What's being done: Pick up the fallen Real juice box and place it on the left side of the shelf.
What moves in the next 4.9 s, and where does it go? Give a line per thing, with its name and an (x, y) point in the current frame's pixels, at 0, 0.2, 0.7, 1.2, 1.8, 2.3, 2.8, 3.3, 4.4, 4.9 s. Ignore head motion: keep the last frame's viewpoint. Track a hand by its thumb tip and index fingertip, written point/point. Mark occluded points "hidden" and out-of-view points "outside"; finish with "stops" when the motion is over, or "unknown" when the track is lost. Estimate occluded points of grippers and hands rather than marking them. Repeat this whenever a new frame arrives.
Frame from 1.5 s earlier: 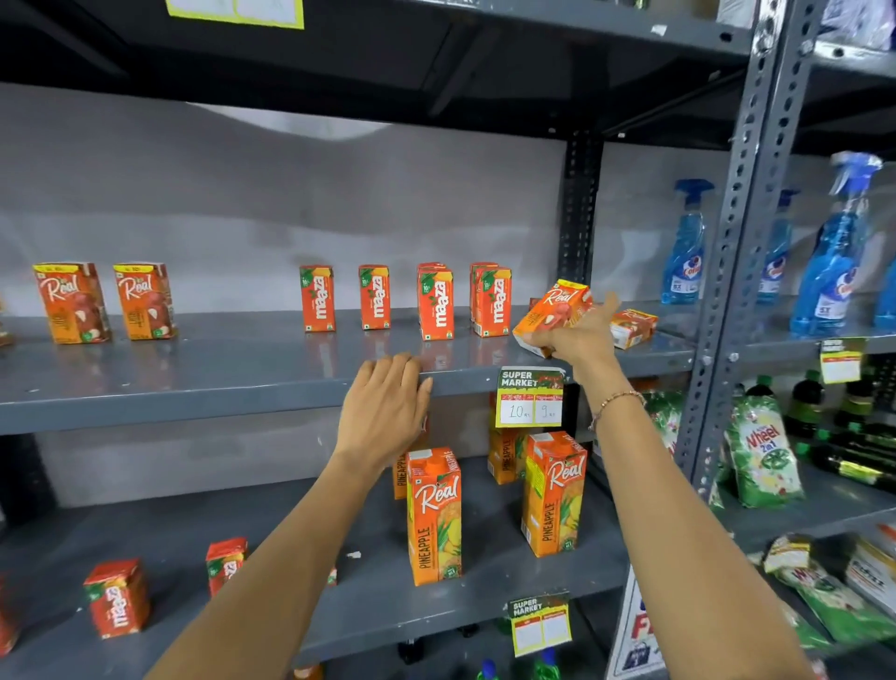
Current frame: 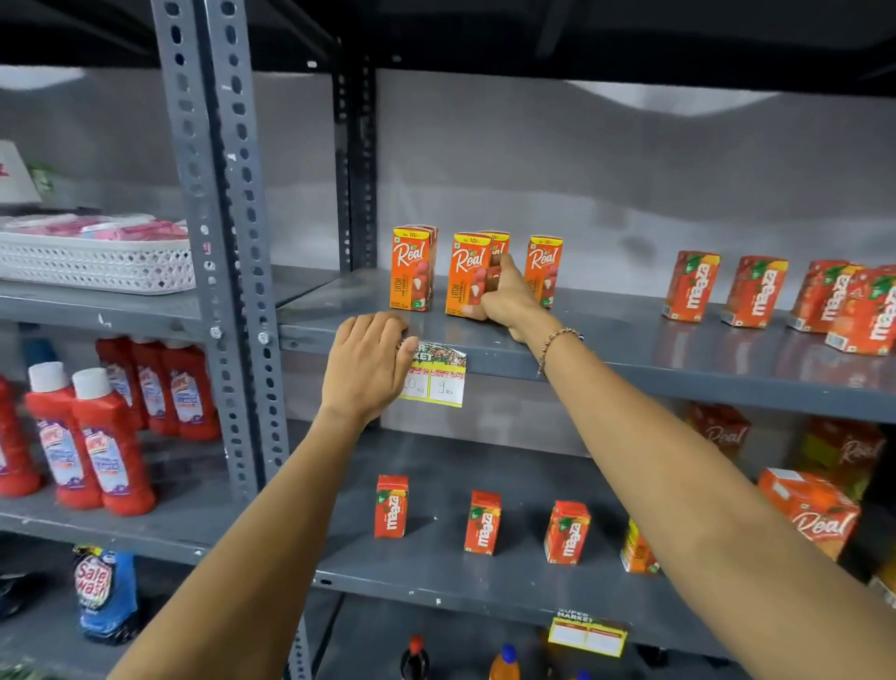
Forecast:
small orange Real juice box: outside outside outside outside outside outside outside (688, 292) (528, 281) (528, 281)
left hand: (408, 335)/(394, 341) (410, 334)/(396, 339) (436, 338)/(432, 340) (830, 392)/(789, 384) outside outside (868, 397)/(821, 380) (533, 355)/(507, 346) (481, 346)/(469, 339) (698, 367)/(676, 360)
right hand: (461, 310)/(482, 265) (461, 308)/(484, 261) (511, 306)/(523, 282) outside outside outside outside (683, 345)/(689, 298) (558, 323)/(560, 290) (892, 328)/(875, 306)

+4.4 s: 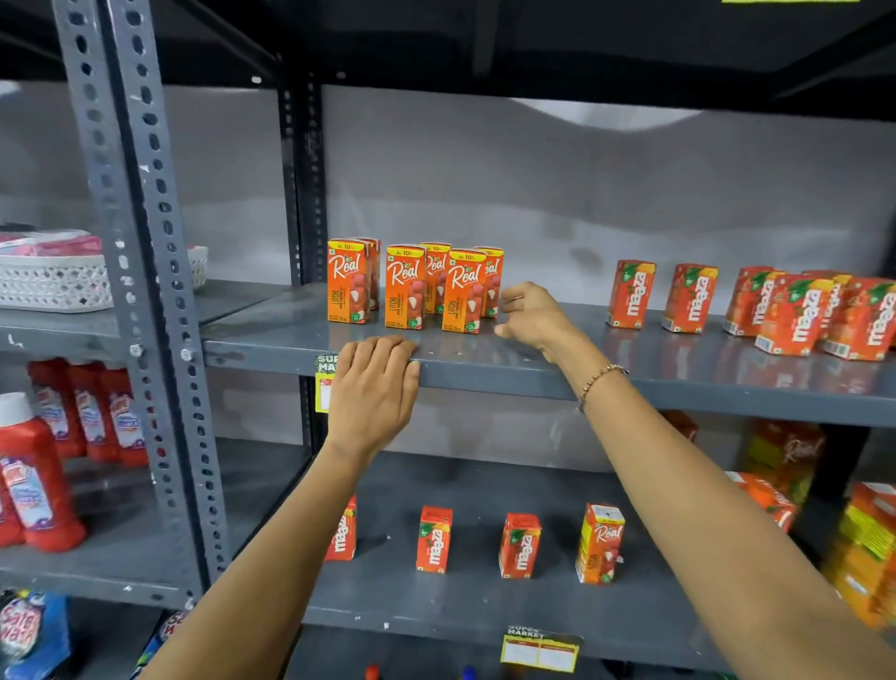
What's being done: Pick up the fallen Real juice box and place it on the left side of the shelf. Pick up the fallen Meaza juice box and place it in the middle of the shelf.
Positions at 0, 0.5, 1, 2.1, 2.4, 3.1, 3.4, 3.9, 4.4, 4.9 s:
small red Maaza juice box: outside outside outside outside (716, 309) (626, 304) stops
left hand: (412, 357)/(404, 350) (623, 372)/(606, 366) (869, 406)/(833, 393) (732, 386)/(696, 376) (585, 369)/(553, 359) (553, 374)/(532, 366) (566, 362)/(545, 365) (851, 395)/(813, 389) (861, 401)/(828, 386) (864, 404)/(827, 386)
right hand: (496, 333)/(499, 300) (800, 329)/(785, 308) outside outside (701, 350)/(709, 317) (614, 338)/(629, 307) (698, 301)/(699, 290) outside outside outside

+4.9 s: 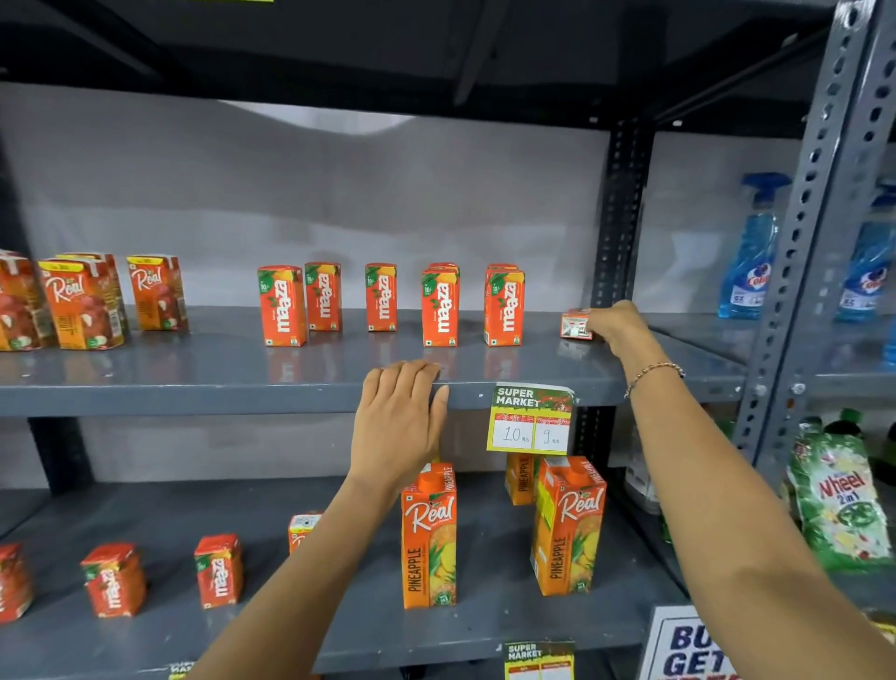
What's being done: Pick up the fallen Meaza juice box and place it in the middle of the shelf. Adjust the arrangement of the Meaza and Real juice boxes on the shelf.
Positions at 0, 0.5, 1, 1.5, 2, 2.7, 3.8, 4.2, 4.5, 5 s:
small red Maaza juice box: (281, 306) (281, 306) (281, 306) (281, 306) (281, 306) (281, 306) (311, 302) (308, 302) stops
small red Maaza juice box: (577, 325) (578, 323) (584, 305) (421, 289) (348, 305) (349, 306) (377, 304) (376, 305) (364, 306) (358, 306)
left hand: (440, 389)/(428, 374) (440, 392)/(428, 375) (439, 395)/(427, 379) (194, 380)/(190, 379) (154, 385)/(159, 374) (229, 308)/(220, 303) (331, 325)/(292, 297) (331, 328)/(293, 299) (297, 342)/(269, 327) (12, 325)/outside
right hand: (580, 317)/(593, 320) (583, 314)/(594, 318) (572, 331)/(597, 319) (412, 337)/(415, 312) (339, 331)/(365, 315) (324, 333)/(373, 304) (351, 331)/(392, 302) (350, 329)/(391, 301) (343, 337)/(381, 322) (103, 334)/(141, 326)

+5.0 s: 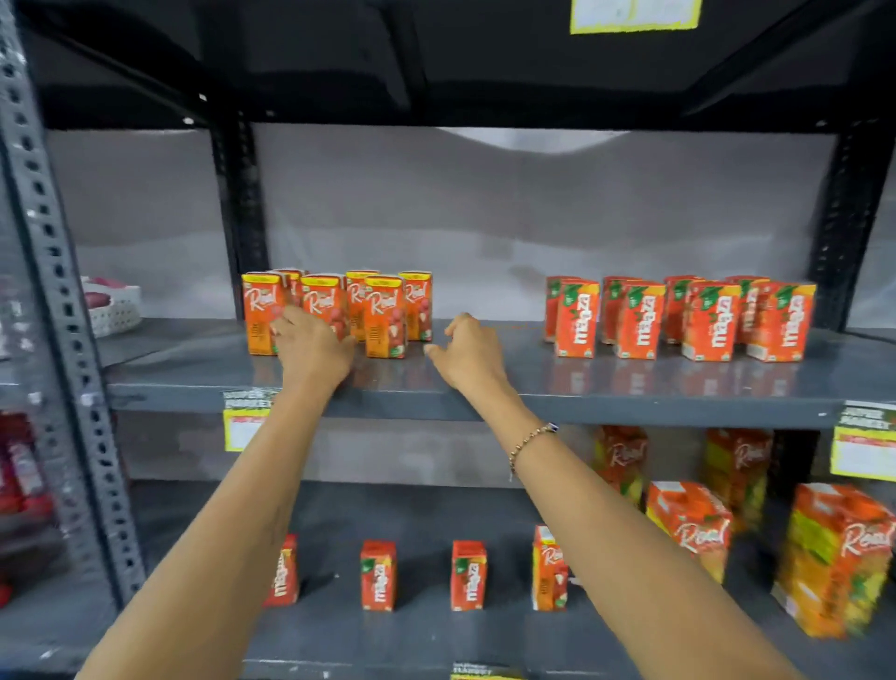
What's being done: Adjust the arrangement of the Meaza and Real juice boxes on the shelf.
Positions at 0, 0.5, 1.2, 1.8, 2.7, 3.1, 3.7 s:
small orange Real juice box: (323, 311) (351, 312) (358, 310) (356, 313) stops
small orange Real juice box: (385, 317) (412, 311) stops
left hand: (348, 335)/(293, 311) (367, 338)/(319, 311) (372, 338)/(326, 312) (366, 341)/(323, 313) (431, 342)/(386, 311) stops
right hand: (426, 345)/(447, 337) (377, 338)/(427, 311) (383, 337)/(431, 311) (400, 340)/(450, 318) (550, 342)/(592, 324) (593, 344)/(638, 329) (615, 344)/(660, 325)

